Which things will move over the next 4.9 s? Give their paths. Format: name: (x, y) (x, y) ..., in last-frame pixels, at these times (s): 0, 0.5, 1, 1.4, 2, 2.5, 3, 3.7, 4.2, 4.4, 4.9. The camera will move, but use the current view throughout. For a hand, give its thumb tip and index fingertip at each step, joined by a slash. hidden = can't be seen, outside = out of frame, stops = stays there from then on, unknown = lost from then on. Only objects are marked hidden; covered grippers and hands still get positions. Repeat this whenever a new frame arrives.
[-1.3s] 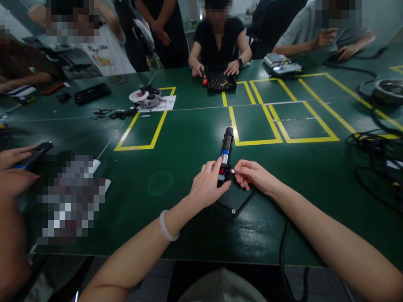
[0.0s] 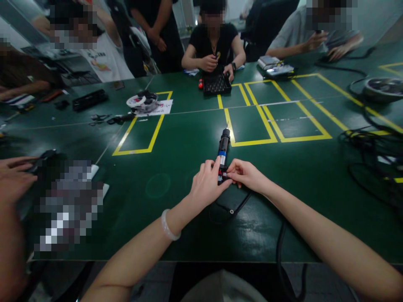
black and blue corded electric screwdriver: (223, 156) (220, 154) (171, 150) (139, 142) (134, 140) (156, 146) (204, 152) (227, 157) stops
small red switch cap: (225, 174) (219, 174) (168, 167) (165, 164) (160, 161) (156, 158) (205, 170) (230, 173) (231, 173) (231, 173) (231, 178)
left hand: (229, 180)/(221, 158) (222, 178)/(217, 156) (172, 167)/(166, 152) (145, 155)/(134, 150) (141, 153)/(131, 151) (160, 159)/(152, 153) (207, 172)/(200, 159) (228, 183)/(221, 160) stops
right hand: (225, 176)/(229, 173) (231, 170)/(230, 166) (233, 167)/(232, 163) (233, 168)/(231, 164) (232, 169)/(230, 167) (231, 169)/(230, 167) (229, 170)/(227, 170) (228, 171)/(234, 175) (229, 169)/(237, 175) (229, 168)/(236, 175) (228, 183)/(230, 178)

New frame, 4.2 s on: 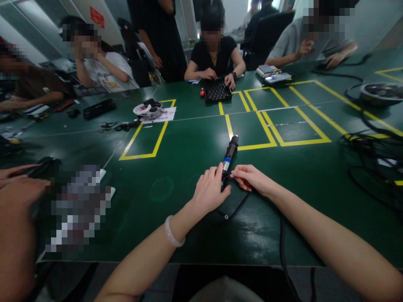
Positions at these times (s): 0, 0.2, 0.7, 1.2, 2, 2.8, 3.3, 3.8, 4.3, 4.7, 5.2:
black and blue corded electric screwdriver: (228, 161) (227, 161) (228, 161) (228, 161) (214, 160) (143, 147) (143, 147) (157, 150) (206, 157) (223, 159) (222, 160)
small red switch cap: (232, 175) (232, 176) (231, 180) (231, 179) hidden hidden (143, 159) (157, 160) (208, 174) (225, 179) (225, 180)
left hand: (228, 186)/(223, 164) (228, 186)/(223, 164) (228, 185)/(222, 164) (229, 185)/(223, 164) (212, 182)/(208, 163) (146, 160)/(137, 153) (149, 159)/(137, 153) (161, 161)/(153, 158) (210, 176)/(203, 162) (226, 183)/(219, 163) (224, 186)/(219, 165)
right hand: (229, 171)/(237, 178) (229, 171)/(236, 177) (229, 185)/(230, 181) (230, 183)/(233, 182) (236, 169)/(234, 171) (234, 172)/(233, 174) (233, 173)/(232, 176) (233, 173)/(232, 175) (228, 177)/(226, 178) (225, 179)/(229, 180) (226, 180)/(228, 178)

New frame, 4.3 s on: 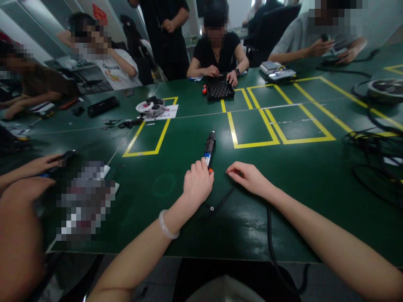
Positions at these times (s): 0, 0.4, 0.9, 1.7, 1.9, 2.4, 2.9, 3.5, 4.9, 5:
black and blue corded electric screwdriver: (208, 154) (225, 157) (224, 158) (225, 158) (226, 158) (224, 158) (187, 152) (149, 143) (155, 146) (163, 149)
small red switch cap: (210, 171) (227, 176) (226, 177) (226, 178) (226, 179) (223, 178) hidden hidden hidden (161, 160)
left hand: (212, 172)/(205, 159) (228, 180)/(221, 161) (226, 183)/(221, 162) (230, 185)/(222, 161) (231, 185)/(223, 161) (226, 182)/(220, 161) (186, 170)/(180, 155) (150, 156)/(143, 151) (157, 158)/(151, 156) (164, 161)/(158, 158)
right hand: (230, 174)/(228, 175) (227, 176)/(231, 177) (228, 177)/(230, 175) (228, 181)/(231, 178) (227, 182)/(232, 179) (232, 173)/(232, 171) (235, 167)/(235, 168) (234, 170)/(235, 172) stops

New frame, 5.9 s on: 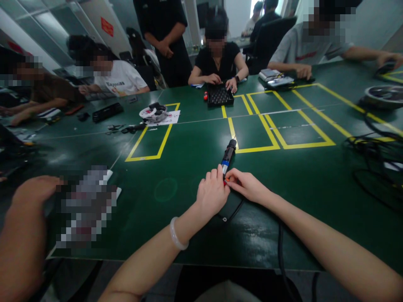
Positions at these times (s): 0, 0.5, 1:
right hand: (227, 183)/(227, 181) (230, 179)/(235, 179) (229, 180)/(230, 179)

